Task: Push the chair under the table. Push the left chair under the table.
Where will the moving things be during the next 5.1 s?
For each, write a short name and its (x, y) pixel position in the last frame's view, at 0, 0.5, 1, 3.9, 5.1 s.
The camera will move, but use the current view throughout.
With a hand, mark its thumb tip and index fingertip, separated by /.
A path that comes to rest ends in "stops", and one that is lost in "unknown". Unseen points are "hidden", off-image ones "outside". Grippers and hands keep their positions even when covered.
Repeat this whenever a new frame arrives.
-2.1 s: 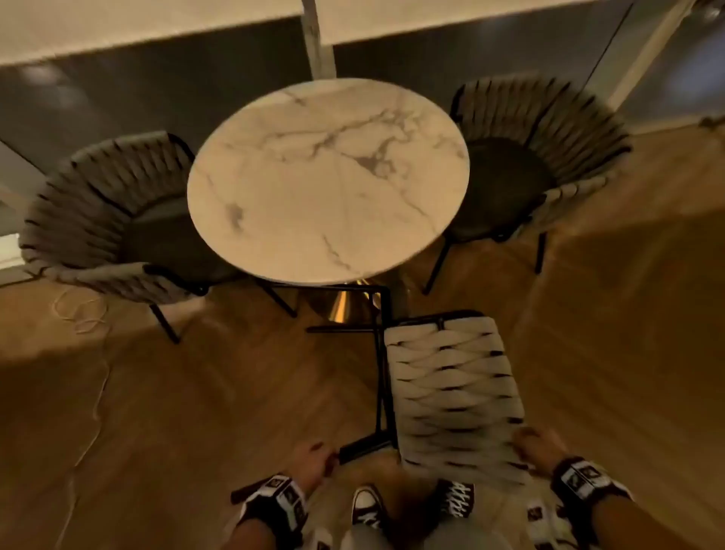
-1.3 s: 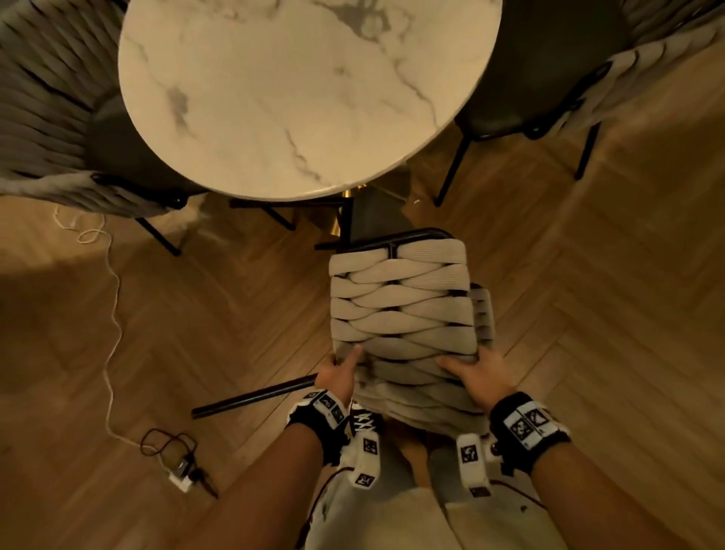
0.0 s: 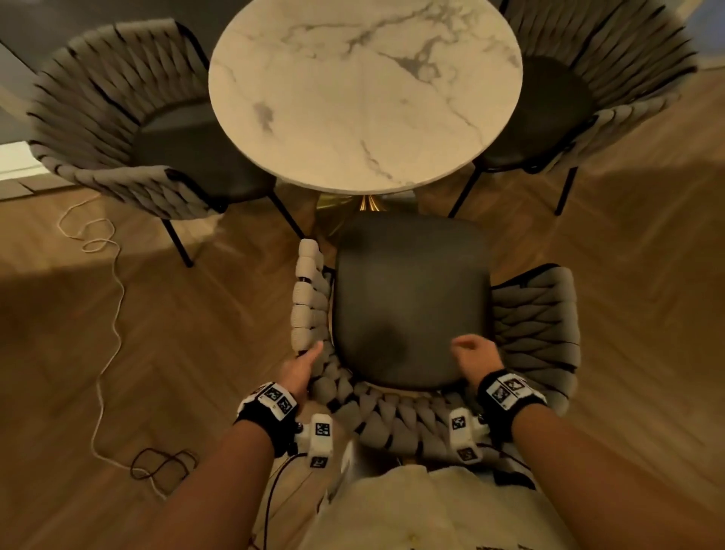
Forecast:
gray woven armchair: (413, 335) (395, 337) (389, 307) (382, 271) (382, 271)
left hand: (326, 343)/(326, 354) (298, 368)/(281, 373) (294, 341)/(286, 350) (279, 314)/(279, 325) (110, 189)/(106, 174)
right hand: (451, 352)/(449, 349) (501, 391)/(505, 396) (500, 335)/(502, 340) (454, 262)/(458, 264) (163, 182)/(164, 174)

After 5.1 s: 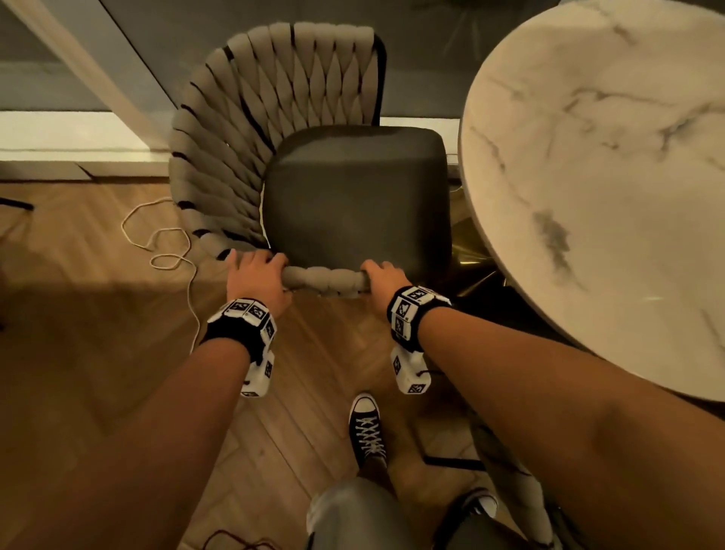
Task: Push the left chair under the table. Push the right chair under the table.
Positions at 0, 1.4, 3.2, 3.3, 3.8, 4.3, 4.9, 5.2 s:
gray woven armchair: (317, 187) (300, 182) (287, 199) (287, 199) (287, 199) hidden hidden hidden
left hand: (292, 291)/(285, 264) (251, 280)/(260, 264) unknown
right hand: (367, 291)/(363, 274) (330, 293)/(329, 278) unknown

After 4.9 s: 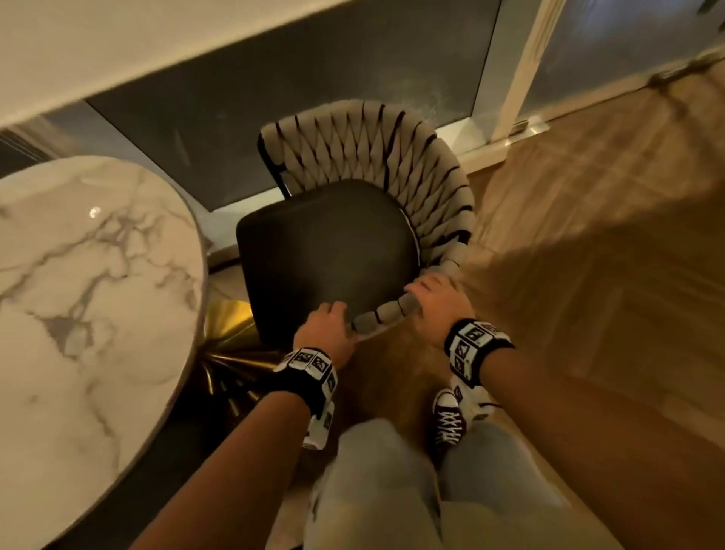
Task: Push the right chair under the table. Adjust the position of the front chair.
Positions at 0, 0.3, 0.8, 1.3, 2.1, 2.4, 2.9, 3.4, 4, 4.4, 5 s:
gray woven armchair: (357, 238) (359, 233) (356, 231) (365, 248) (362, 236) (369, 232) (381, 237) (383, 233) (386, 237) (386, 235) (380, 237)
left hand: (354, 333)/(345, 314) (353, 338)/(352, 325) (362, 334)/(366, 326) (359, 363)/(359, 346) (352, 343)/(360, 322) (359, 338)/(368, 322) (374, 345)/(381, 336) (386, 335)/(387, 326) (388, 339)/(385, 332) (380, 340)/(373, 327) (215, 534)/(223, 526)
right hand: (416, 316)/(407, 291) (423, 305)/(408, 286) (426, 290)/(415, 284) (436, 319)/(422, 308) (430, 303)/(421, 299) (439, 289)/(440, 290) (454, 301)/(450, 301) (458, 295)/(453, 291) (460, 300)/(456, 299) (452, 312)/(445, 301) (279, 473)/(272, 459)

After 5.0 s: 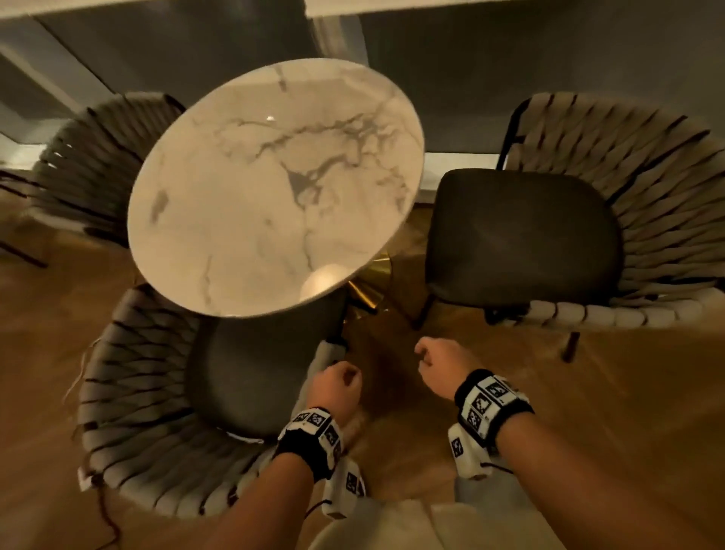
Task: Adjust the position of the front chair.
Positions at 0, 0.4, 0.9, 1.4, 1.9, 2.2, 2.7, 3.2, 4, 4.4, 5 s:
gray woven armchair: (232, 391) (257, 378) (255, 373) (259, 376) (250, 388) (241, 400) (230, 405) (210, 422) (194, 414) (177, 431) (129, 453)
left hand: (358, 374)/(361, 374) (204, 464)/(206, 472) (168, 527)/(183, 488) (135, 500)/(151, 464) (124, 499)/(143, 484) (118, 516)/(135, 494) (102, 529)/(123, 478) (94, 546)/(114, 496) (104, 520)/(120, 470) (91, 535)/(110, 486) (78, 504)/(76, 496)
right hand: (422, 362)/(416, 350) (281, 473)/(273, 449) (264, 501)/(258, 461) (236, 502)/(244, 473) (222, 522)/(241, 486) (213, 544)/(232, 502) (189, 548)/(216, 511) outside/(207, 525) (192, 540)/(212, 508) outside/(207, 524) (175, 535)/(189, 533)

